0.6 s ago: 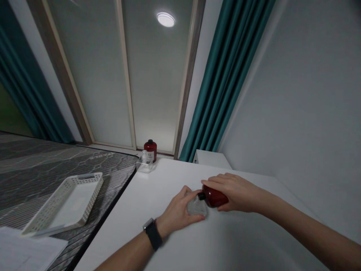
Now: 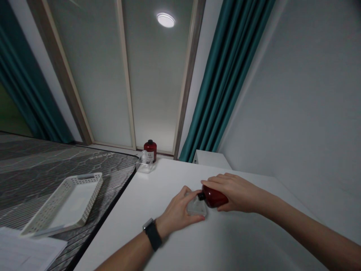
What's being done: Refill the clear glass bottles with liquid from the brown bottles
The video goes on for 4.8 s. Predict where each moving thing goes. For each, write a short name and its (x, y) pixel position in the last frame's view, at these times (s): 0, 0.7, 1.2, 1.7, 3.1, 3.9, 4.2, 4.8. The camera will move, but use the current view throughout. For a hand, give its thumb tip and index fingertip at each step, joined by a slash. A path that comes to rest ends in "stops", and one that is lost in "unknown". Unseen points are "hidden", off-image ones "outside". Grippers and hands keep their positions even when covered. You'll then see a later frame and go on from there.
brown bottle: (214, 197) (214, 197) (214, 197) (214, 196) (201, 174) stops
square clear glass bottle: (197, 207) (197, 207) (197, 206) (195, 205) (192, 201) stops
left hand: (203, 220)/(204, 191) (203, 220)/(203, 191) (204, 219)/(204, 191) (202, 217)/(202, 191) (196, 215)/(197, 188) (200, 216)/(196, 190) (198, 214)/(196, 192) (191, 202)/(194, 189)
right hand: (218, 209)/(201, 184) (218, 209)/(201, 184) (218, 208)/(201, 184) (216, 209)/(202, 183) (211, 178)/(215, 165) (193, 215)/(192, 188) (193, 214)/(192, 190) (197, 216)/(193, 190)

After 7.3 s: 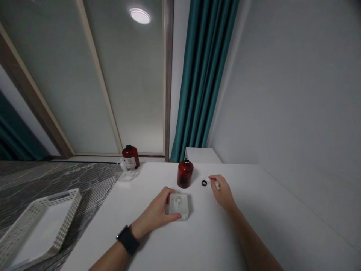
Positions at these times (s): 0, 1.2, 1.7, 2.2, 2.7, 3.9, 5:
white pump head with tube: (216, 183) (210, 181) (196, 192) (200, 189) (191, 196) (180, 200) (179, 198)
right hand: (210, 180)/(207, 178) (210, 181)/(208, 178) (197, 192)/(194, 186) (199, 190)/(203, 181) (189, 196)/(186, 188) (180, 204)/(180, 187) (180, 203)/(178, 193)

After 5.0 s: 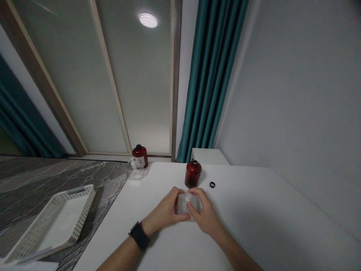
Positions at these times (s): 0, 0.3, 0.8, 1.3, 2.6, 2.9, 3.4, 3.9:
right hand: (190, 203)/(188, 194) (190, 204)/(187, 193) (191, 204)/(187, 193) (191, 207)/(190, 185) (191, 206)/(193, 182) (190, 205)/(194, 180) (188, 204)/(191, 182) (189, 204)/(189, 184)

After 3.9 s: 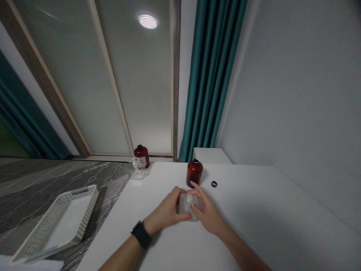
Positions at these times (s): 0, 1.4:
right hand: (190, 204)/(190, 183) (190, 210)/(187, 192)

